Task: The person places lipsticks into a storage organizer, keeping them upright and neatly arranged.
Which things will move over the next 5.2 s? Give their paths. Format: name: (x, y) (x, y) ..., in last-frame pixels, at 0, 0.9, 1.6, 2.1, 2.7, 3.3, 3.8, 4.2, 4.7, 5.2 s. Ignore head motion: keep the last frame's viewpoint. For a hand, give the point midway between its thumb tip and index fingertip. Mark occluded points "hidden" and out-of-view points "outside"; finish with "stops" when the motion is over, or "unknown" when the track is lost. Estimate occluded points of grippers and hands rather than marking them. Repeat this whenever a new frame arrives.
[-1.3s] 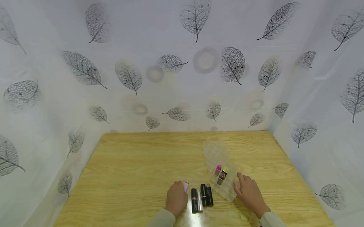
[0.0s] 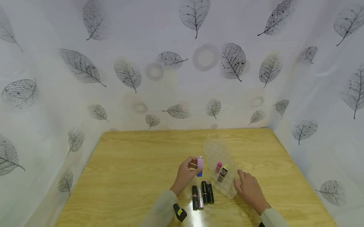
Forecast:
lilac and blue lipstick: (200, 166) (215, 153) (214, 158) (214, 161) stops
black lipstick with copper band: (195, 198) (195, 198) (195, 198) (195, 198) (195, 198) (195, 201) (190, 199) (191, 190) (190, 169) (192, 161)
left hand: (201, 165) (216, 153) (217, 158) (214, 159) (205, 174) (196, 199) (191, 198) (191, 193) (193, 169) (195, 161)

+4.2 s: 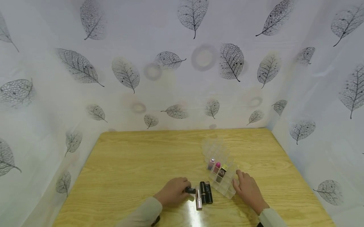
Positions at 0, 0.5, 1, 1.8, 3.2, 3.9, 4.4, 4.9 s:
black lipstick with copper band: (189, 190) (188, 170) (191, 162) (199, 160) (207, 162) (203, 159) (218, 153) (223, 151)
left hand: (189, 193) (191, 170) (194, 161) (202, 159) (208, 167) (205, 163) (219, 156) (226, 153)
right hand: (234, 176) (235, 176) (234, 176) (208, 166) (212, 159) (237, 174) (237, 177) (236, 177)

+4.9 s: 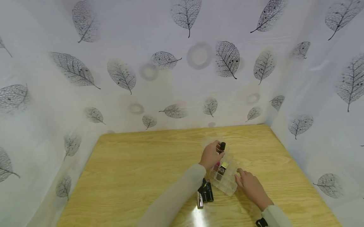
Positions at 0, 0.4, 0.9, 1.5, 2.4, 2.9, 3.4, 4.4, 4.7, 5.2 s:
black lipstick with copper band: (222, 149) (223, 152) (220, 157) stops
slim silver lipstick: (200, 199) (200, 199) (200, 199) (200, 199) (196, 192) (196, 191) (192, 181) (198, 167) (199, 167) (209, 166)
left hand: (224, 151) (224, 154) (223, 157) (206, 161) (197, 191) (197, 192) (193, 180) (200, 165) (201, 165) (211, 168)
right hand: (236, 175) (236, 175) (236, 175) (236, 175) (236, 175) (236, 176) (235, 175) (237, 174) (234, 164) (209, 165)

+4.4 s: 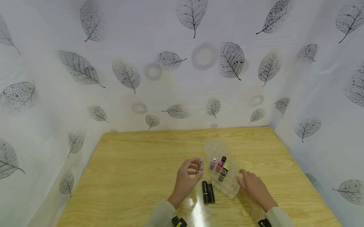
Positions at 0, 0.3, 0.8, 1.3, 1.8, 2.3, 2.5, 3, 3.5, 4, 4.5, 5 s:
slim silver lipstick: (200, 168) (202, 167) (212, 167) (212, 167) (214, 169) (214, 159) (216, 154) (219, 148) (219, 150) (217, 154) (217, 157) (217, 157)
left hand: (202, 166) (204, 166) (214, 169) (213, 167) (215, 164) (215, 153) (216, 149) (221, 146) (219, 149) (217, 154) (217, 153) (209, 174)
right hand: (239, 176) (237, 166) (211, 166) (210, 164) (222, 162) (240, 173) (240, 176) stops

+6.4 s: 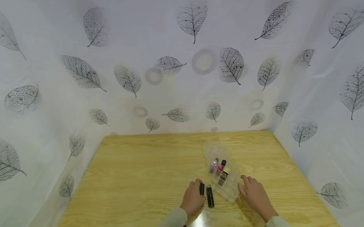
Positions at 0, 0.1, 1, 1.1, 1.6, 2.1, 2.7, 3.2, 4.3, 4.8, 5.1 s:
black lipstick with gold band: (202, 190) (201, 189) (205, 164) (206, 162) (216, 157) (221, 151) (226, 146) (233, 152) (231, 161) stops
left hand: (203, 191) (202, 190) (205, 159) (206, 157) (217, 154) (222, 147) (228, 142) (235, 150) (233, 157) (209, 156) (204, 179)

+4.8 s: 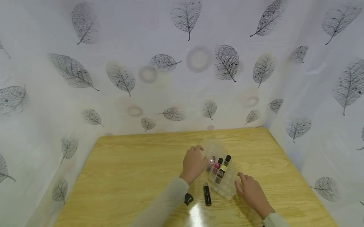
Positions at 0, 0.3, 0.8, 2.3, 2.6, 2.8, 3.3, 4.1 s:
black lipstick with clear top: (207, 195) (207, 195) (209, 194) (196, 161) (199, 160) (203, 163) (218, 172) (215, 158)
left hand: (205, 154) (201, 178) (207, 190) (196, 157) (200, 158) (204, 161) (220, 171) (218, 158)
right hand: (236, 179) (236, 179) (236, 179) (236, 179) (236, 179) (237, 177) (218, 165) (236, 167)

